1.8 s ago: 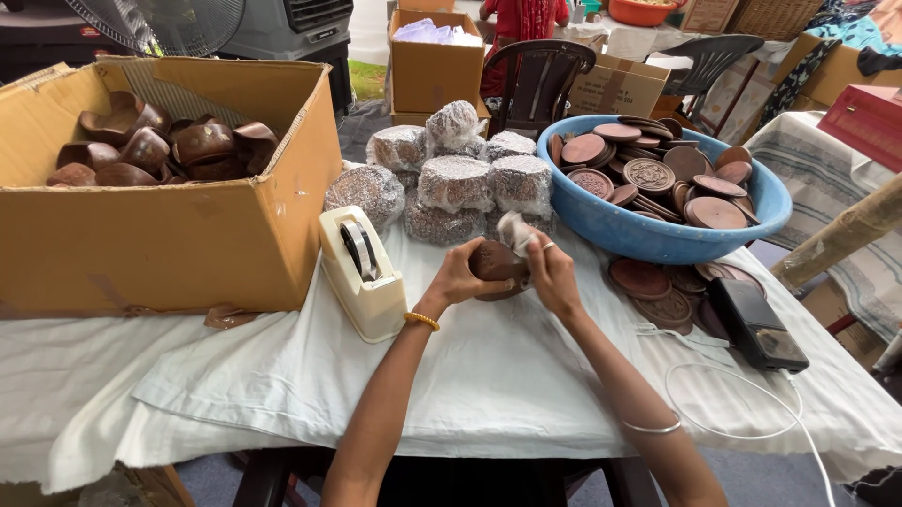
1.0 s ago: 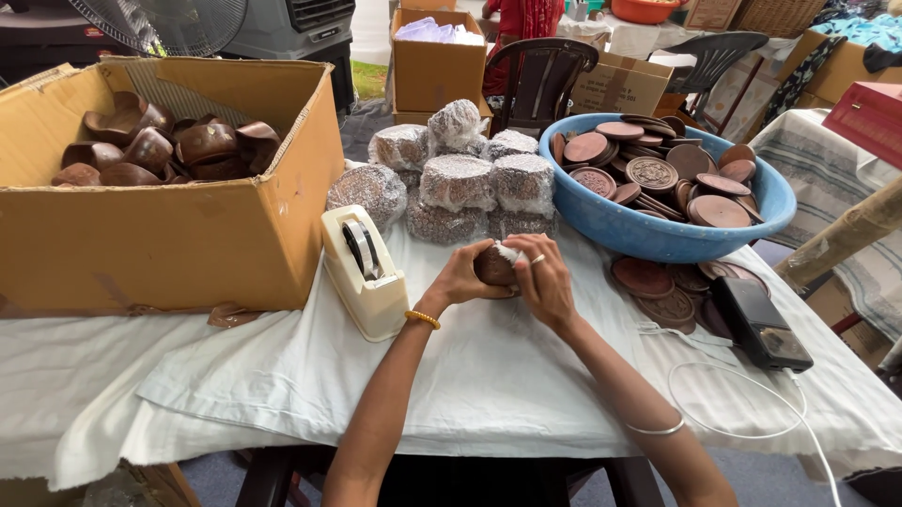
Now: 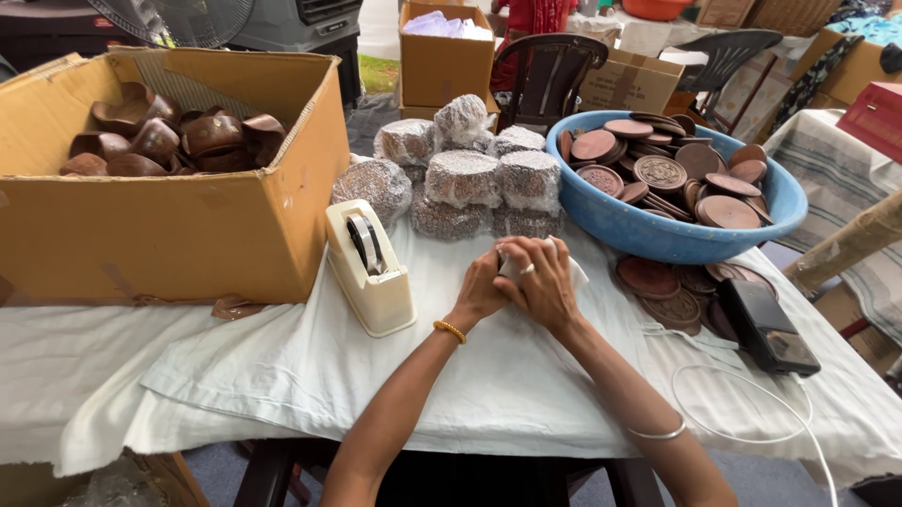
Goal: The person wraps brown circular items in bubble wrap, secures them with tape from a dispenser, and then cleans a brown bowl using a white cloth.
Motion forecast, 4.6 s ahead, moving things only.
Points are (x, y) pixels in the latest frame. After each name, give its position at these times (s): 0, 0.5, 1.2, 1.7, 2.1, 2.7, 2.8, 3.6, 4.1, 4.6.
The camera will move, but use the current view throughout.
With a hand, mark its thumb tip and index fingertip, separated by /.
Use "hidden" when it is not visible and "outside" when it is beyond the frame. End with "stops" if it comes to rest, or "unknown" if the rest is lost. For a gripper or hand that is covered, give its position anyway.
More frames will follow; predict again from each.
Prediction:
brown wooden bowl-shaped holder: (510, 275) (521, 268) (522, 266) (521, 274) (528, 263) (526, 271) (529, 268) (527, 265) (522, 274) (525, 261)
small white cloth: (541, 265) (534, 235) (527, 229) (523, 230) (545, 244) (522, 238) (531, 239) (530, 229) (513, 237) (540, 226)
left hand: (522, 281)/(513, 248) (536, 282)/(503, 214) (536, 287)/(510, 219) (537, 288)/(523, 227) (539, 289)/(513, 218) (542, 288)/(524, 220) (541, 288)/(521, 220) (537, 286)/(517, 218) (534, 287)/(525, 223) (539, 264)/(511, 207)
right hand: (496, 275)/(511, 246) (555, 236)/(537, 248) (543, 236)/(535, 233) (531, 248)/(529, 230) (557, 234)/(531, 249) (545, 237)/(533, 228) (547, 233)/(535, 229) (545, 236)/(537, 228) (530, 248)/(527, 226) (563, 231)/(536, 238)

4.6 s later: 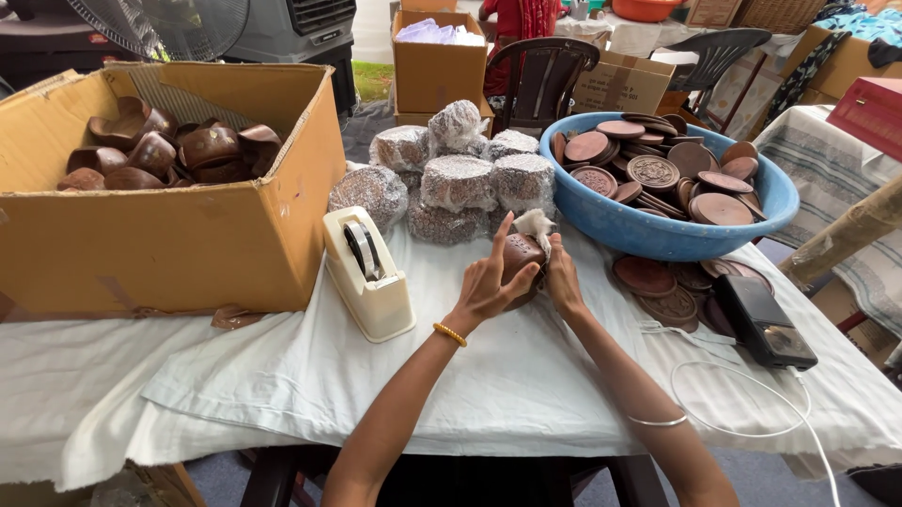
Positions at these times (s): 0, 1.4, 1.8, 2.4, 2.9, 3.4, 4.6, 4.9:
brown wooden bowl-shaped holder: (520, 265) (500, 265) (483, 268) (485, 266) (498, 266) (499, 270) (486, 268) (494, 273)
small white cloth: (536, 230) (524, 222) (480, 239) (491, 245) (521, 252) (501, 263) (492, 250) (499, 242)
left hand: (534, 267)/(505, 212) (482, 239)/(491, 227) (467, 237)/(460, 228) (461, 236)/(459, 231) (484, 238)/(485, 230) (488, 239)/(499, 228) (464, 241)/(473, 234) (481, 243)/(486, 234)
right hand: (558, 234)/(532, 241) (516, 252)/(523, 221) (493, 272)/(488, 240) (505, 268)/(497, 243) (518, 251)/(525, 222) (499, 273)/(501, 249) (498, 270)/(502, 237) (501, 259)/(506, 224)

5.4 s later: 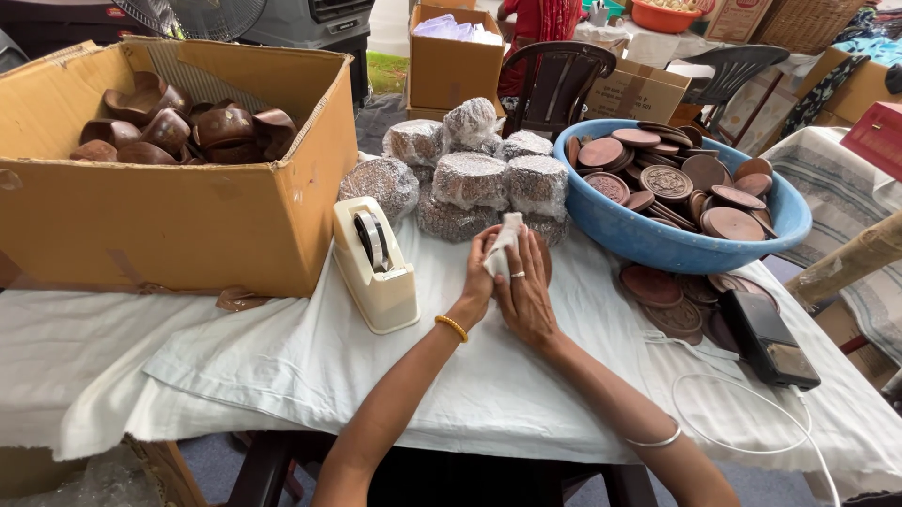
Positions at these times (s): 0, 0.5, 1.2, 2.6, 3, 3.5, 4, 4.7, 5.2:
small white cloth: (503, 245) (539, 252) (548, 256) (536, 249) (547, 251) (531, 249) (545, 255) (557, 266) (549, 262)
left hand: (491, 241)/(500, 231) (502, 239)/(509, 228) (517, 246)/(519, 230) (523, 255)/(528, 243) (525, 258)/(528, 244) (522, 261)/(524, 244) (522, 258)/(526, 241) (542, 291)/(524, 231) (538, 279)/(513, 240)
right hand: (505, 269)/(514, 233) (546, 246)/(544, 235) (559, 238)/(548, 235) (548, 241)/(542, 233) (556, 233)/(549, 234) (544, 243)/(538, 236) (551, 233)/(544, 227) (562, 235)/(565, 258) (557, 234)/(546, 258)

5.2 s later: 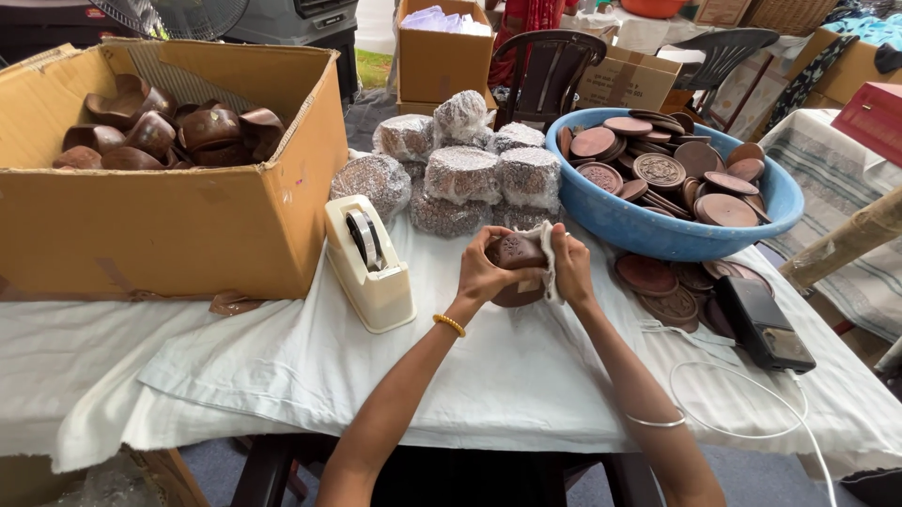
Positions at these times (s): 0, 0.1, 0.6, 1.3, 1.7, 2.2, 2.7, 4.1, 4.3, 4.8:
small white cloth: (548, 256) (554, 259) (533, 251) (537, 263) (534, 261) (545, 280) (538, 257) (532, 247) stops
right hand: (555, 229)/(545, 253) (564, 227)/(539, 247) (534, 243)/(531, 231) (552, 239)/(529, 255) (543, 236)/(528, 232) (552, 240)/(534, 250) (546, 241)/(533, 237) (545, 248)/(533, 230) (567, 236)/(539, 237) (535, 250)/(533, 229)

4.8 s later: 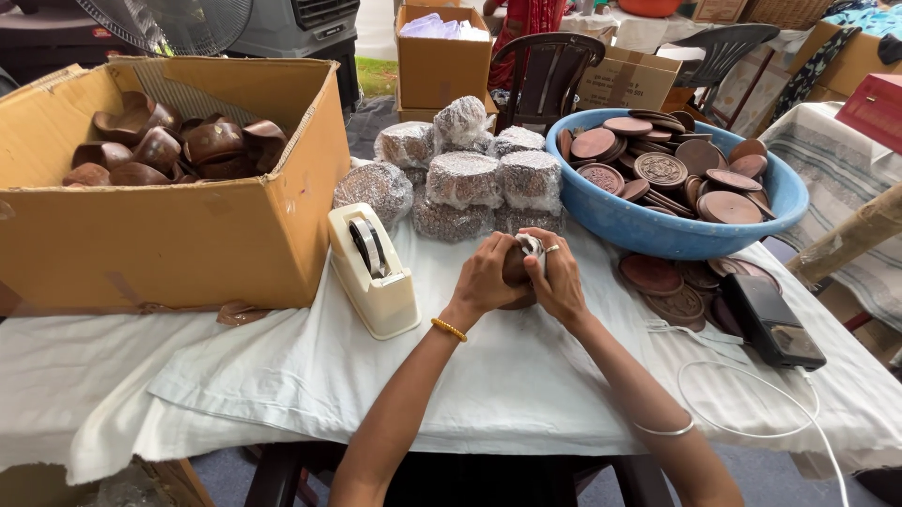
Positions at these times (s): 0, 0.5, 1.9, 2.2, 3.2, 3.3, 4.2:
small white cloth: (531, 249) (547, 280) (532, 272) (560, 258) (562, 276) (561, 276) (582, 241)
left hand: (532, 283)/(515, 246) (527, 270)/(497, 239) (530, 299)/(515, 279) (524, 300)/(513, 279) (529, 295)/(514, 270) (531, 287)/(509, 257) (535, 287)/(487, 221)
right hand: (530, 252)/(528, 231) (533, 248)/(522, 244) (506, 277)/(521, 241) (548, 236)/(541, 235) (569, 228)/(552, 243) (569, 227)/(556, 252) (558, 229)/(579, 235)

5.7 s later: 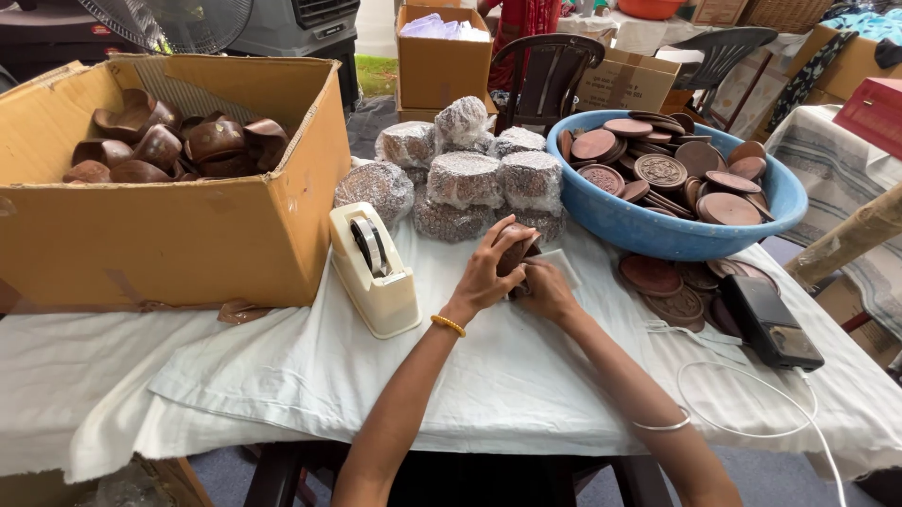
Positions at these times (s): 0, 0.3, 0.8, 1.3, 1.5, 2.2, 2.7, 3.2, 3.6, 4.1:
small white cloth: (554, 268) (557, 256) (523, 278) (516, 278) (518, 296) (516, 289) (523, 283) (525, 276) (516, 283) (517, 284)
left hand: (521, 270)/(530, 231) (516, 264)/(530, 226) (516, 265)/(525, 224) (506, 258)/(524, 223) (515, 262)/(525, 226) (523, 264)/(525, 225) (519, 261)/(502, 217) (524, 293)/(497, 216) (513, 255)/(506, 214) (522, 254)/(513, 214)
right hand: (521, 286)/(519, 275) (524, 286)/(522, 279) (520, 291)/(520, 281) (523, 289)/(516, 275) (507, 296)/(502, 281) (511, 295)/(505, 279) (516, 287)/(515, 272) (522, 290)/(515, 265) (520, 287)/(513, 267) (514, 291)/(511, 277)

